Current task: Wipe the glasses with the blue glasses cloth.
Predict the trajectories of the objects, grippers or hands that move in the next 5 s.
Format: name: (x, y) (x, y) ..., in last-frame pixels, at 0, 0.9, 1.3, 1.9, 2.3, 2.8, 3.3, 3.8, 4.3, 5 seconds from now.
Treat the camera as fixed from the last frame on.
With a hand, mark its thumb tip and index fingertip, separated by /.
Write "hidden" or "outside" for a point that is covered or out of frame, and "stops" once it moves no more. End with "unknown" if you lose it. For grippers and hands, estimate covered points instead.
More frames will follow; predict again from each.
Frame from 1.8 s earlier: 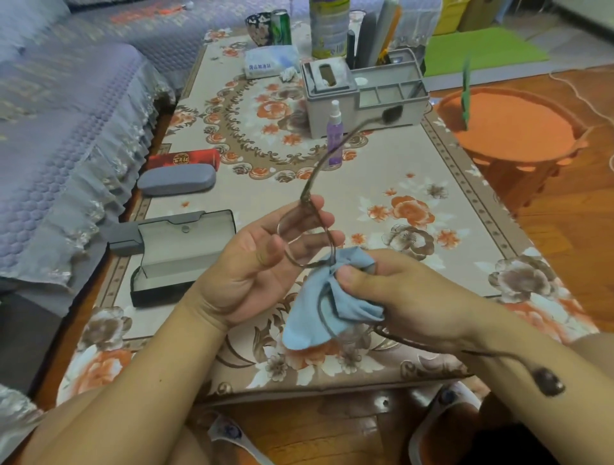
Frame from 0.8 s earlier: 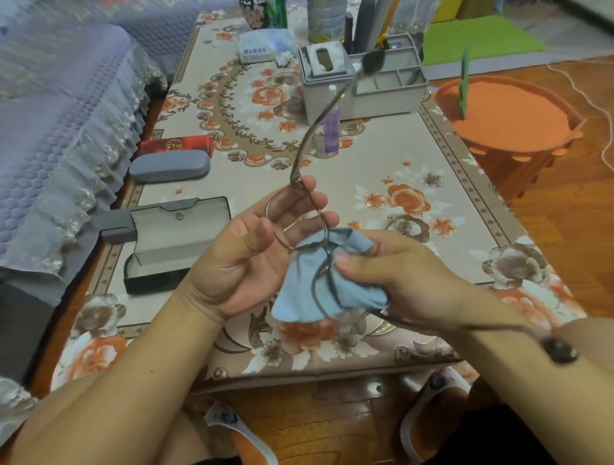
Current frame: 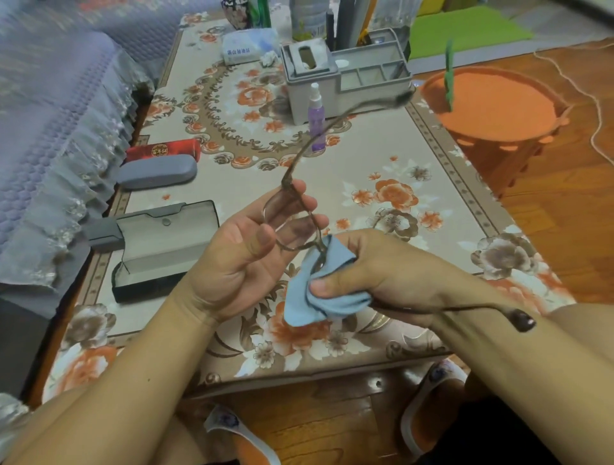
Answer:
brown-framed glasses: (320, 244) (305, 246) (310, 236) (308, 222) (317, 230) (335, 269) (334, 282) (350, 284) (359, 302) (362, 297)
blue glasses cloth: (321, 286) (310, 306) (310, 269) (407, 189) (385, 200) (332, 257) (324, 259) (324, 265) (331, 294) (332, 287)
left hand: (289, 217)/(311, 190) (278, 211)/(309, 191) (272, 208)/(302, 185) (268, 226)/(279, 178) (278, 234)/(289, 186) (310, 248)/(324, 211) (320, 261)/(328, 213) (321, 273)/(329, 223) (322, 303)/(336, 240) (321, 293)/(325, 230)
right hand: (309, 297)/(309, 288) (311, 325)/(296, 316) (309, 254)/(302, 272) (404, 171)/(402, 171) (394, 201)/(382, 185) (337, 264)/(313, 256) (321, 249)/(305, 247) (315, 231)/(316, 260) (309, 256)/(328, 289) (317, 246)/(330, 273)

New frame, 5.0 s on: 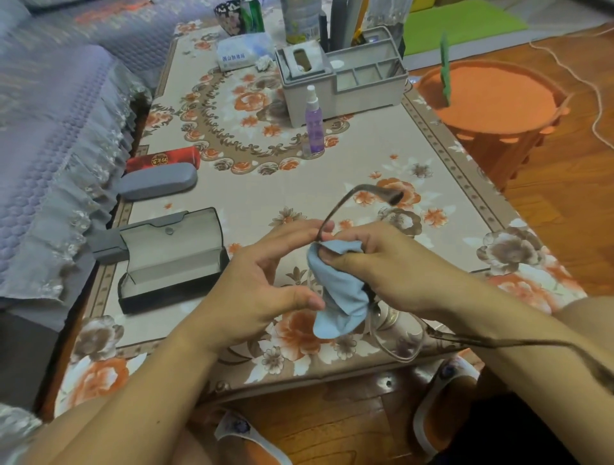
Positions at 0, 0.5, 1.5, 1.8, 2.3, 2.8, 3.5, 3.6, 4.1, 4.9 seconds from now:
brown-framed glasses: (369, 299) (378, 256) (348, 244) (354, 273) (351, 282) (365, 281) (372, 290) (389, 306) (391, 310) (322, 260)
blue glasses cloth: (338, 290) (418, 250) (365, 253) (372, 297) (385, 316) (383, 313) (382, 294) (372, 295) (358, 286) (419, 263)
left hand: (327, 297)/(328, 233) (344, 280)/(335, 216) (308, 267)/(300, 207) (321, 289)/(325, 227) (311, 285)/(312, 223) (327, 281)/(327, 225) (337, 287)/(345, 235) (349, 299)/(362, 245) (357, 312)/(365, 251) (292, 298)/(273, 257)
right hand: (321, 249)/(336, 276) (409, 247)/(391, 236) (383, 213)/(370, 251) (371, 299)/(361, 289) (386, 340)/(361, 323) (372, 309)/(356, 309) (380, 275)/(356, 296) (374, 286)/(342, 298) (343, 282)/(332, 253) (381, 234)/(383, 262)

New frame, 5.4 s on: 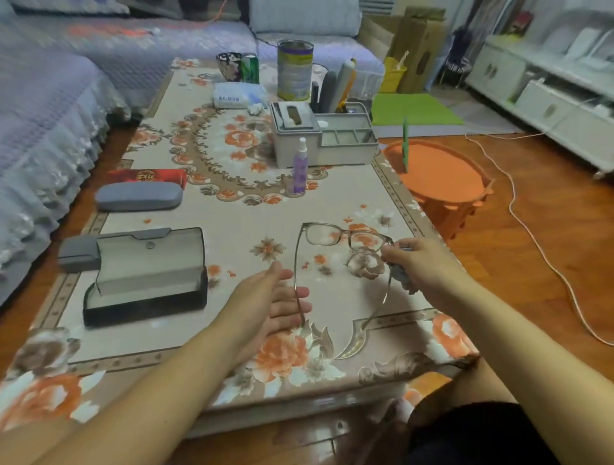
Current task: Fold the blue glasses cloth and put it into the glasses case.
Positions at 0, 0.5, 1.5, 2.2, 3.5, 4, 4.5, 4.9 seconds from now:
brown-framed glasses: (345, 235) (340, 225) stops
blue glasses cloth: (403, 273) (373, 277) (291, 286) (258, 327) (248, 298) (258, 322) (263, 287) (269, 307)
left hand: (281, 264)/(293, 275) (300, 268)/(292, 236) (269, 281)/(278, 293) (241, 269)/(270, 275) (205, 273)/(205, 277) (210, 281)/(233, 286) (207, 280)/(205, 263) (222, 313)/(238, 291)
right hand: (382, 252)/(393, 263) (369, 232)/(384, 245) (329, 242)/(319, 253) (332, 258)/(296, 293) (312, 277)/(306, 281) (309, 284)/(303, 291) (315, 277)/(308, 258) (317, 285)/(309, 289)

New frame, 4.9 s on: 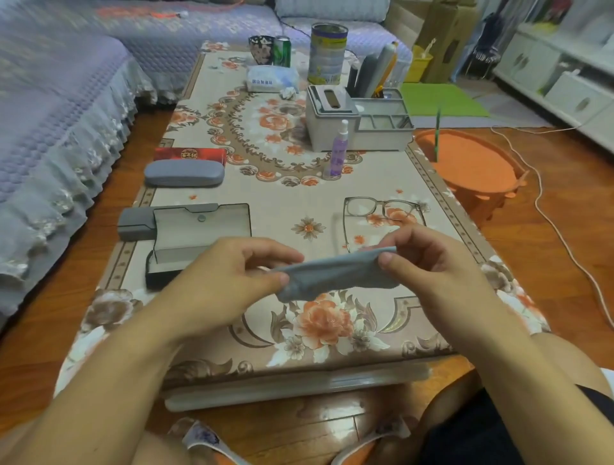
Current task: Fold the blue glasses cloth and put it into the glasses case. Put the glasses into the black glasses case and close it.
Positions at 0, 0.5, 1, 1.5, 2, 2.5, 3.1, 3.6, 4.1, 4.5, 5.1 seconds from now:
brown-framed glasses: (381, 205) (381, 205) (381, 205) (381, 205) (381, 205) (381, 205) (381, 205) (381, 205) (381, 205) (381, 205) (330, 222)
blue glasses cloth: (336, 272) (349, 284) (328, 284) (318, 271) (318, 260) (276, 263) (214, 262) (218, 263) (226, 263) (198, 268) (198, 268)
left hand: (289, 276)/(305, 256) (331, 291)/(335, 319) (301, 260)/(298, 266) (279, 272)/(279, 227) (271, 250)/(272, 228) (213, 257)/(224, 253) (152, 249)/(166, 248) (164, 254)/(172, 245) (199, 276)/(215, 268) (268, 254)/(288, 257) (298, 252)/(312, 260)
right hand: (381, 254)/(376, 256) (376, 255)/(360, 214) (370, 244)/(363, 255) (368, 267)/(368, 259) (367, 256)/(365, 235) (305, 243)/(298, 254) (240, 234)/(239, 236) (247, 249)/(238, 245) (221, 262)/(232, 273) (414, 220)/(426, 236) (391, 232)/(386, 248)

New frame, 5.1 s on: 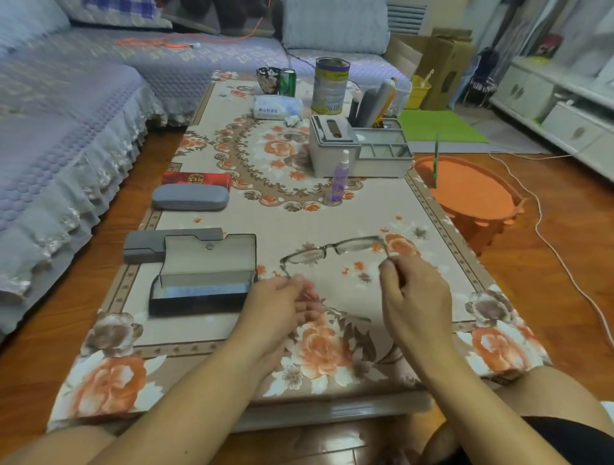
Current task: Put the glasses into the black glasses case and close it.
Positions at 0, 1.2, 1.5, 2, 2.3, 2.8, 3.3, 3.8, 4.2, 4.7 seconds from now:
brown-framed glasses: (330, 249) (346, 306) (316, 313) (270, 279) (220, 258) (199, 277) (195, 284) (200, 289) (202, 289) hidden
black glasses case: (205, 274) (205, 274) (205, 274) (205, 274) (205, 274) (205, 274) (188, 285) (193, 287) (206, 281) (205, 295)
left hand: (298, 279)/(312, 288) (298, 286)/(310, 296) (314, 327)/(319, 322) (278, 288)/(283, 281) (229, 260)/(236, 254) (115, 276)/(123, 248) (139, 298)/(151, 277) (147, 296)/(156, 276) (151, 295)/(158, 276) (122, 262)/(144, 268)
right hand: (389, 263)/(384, 278) (345, 277)/(340, 290) (318, 286)/(304, 285) (276, 291)/(261, 264) (226, 265)/(217, 247) (201, 268)/(194, 268) (200, 273)/(197, 270) (209, 275)/(209, 280) (224, 244)/(222, 246) (246, 267)/(241, 274)

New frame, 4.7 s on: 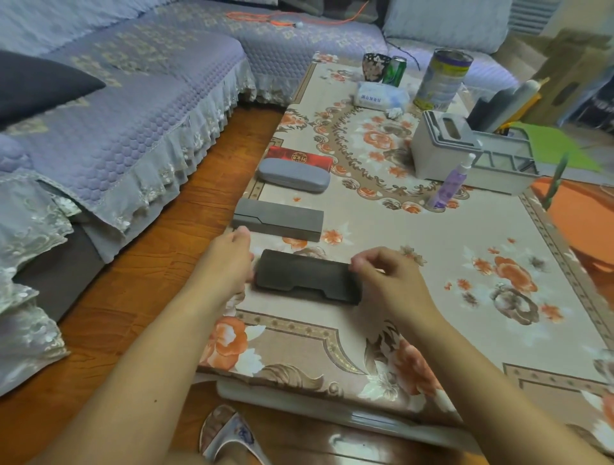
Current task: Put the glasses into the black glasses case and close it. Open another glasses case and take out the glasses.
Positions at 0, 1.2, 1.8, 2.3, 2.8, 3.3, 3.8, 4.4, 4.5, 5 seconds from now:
black glasses case: (307, 276) (280, 189) (267, 187) (285, 192) stops
gray glasses case: (278, 220) (278, 220) (278, 220) (288, 221) (474, 337) (488, 335) (481, 323) (486, 322) (489, 322) (483, 323)
thin rimless glasses: hidden hidden hidden hidden hidden (506, 334) (506, 334) (493, 330) (493, 332) (564, 316)
left hand: (246, 227)/(257, 236) (251, 234)/(249, 217) (264, 243)/(257, 226) (287, 237)/(311, 244) (427, 326)/(434, 322) (451, 350)/(441, 333) (442, 340)/(423, 319) (448, 349)/(440, 283) (448, 351)/(434, 285) (444, 344)/(424, 286)
right hand: (357, 259)/(350, 265) (293, 195)/(297, 176) (278, 187)/(290, 179) (298, 243)/(305, 215) (484, 363)/(483, 326) (535, 321)/(534, 308) (526, 320)/(521, 315) (521, 336)/(510, 333) (520, 335)/(513, 341) (576, 312)/(576, 316)

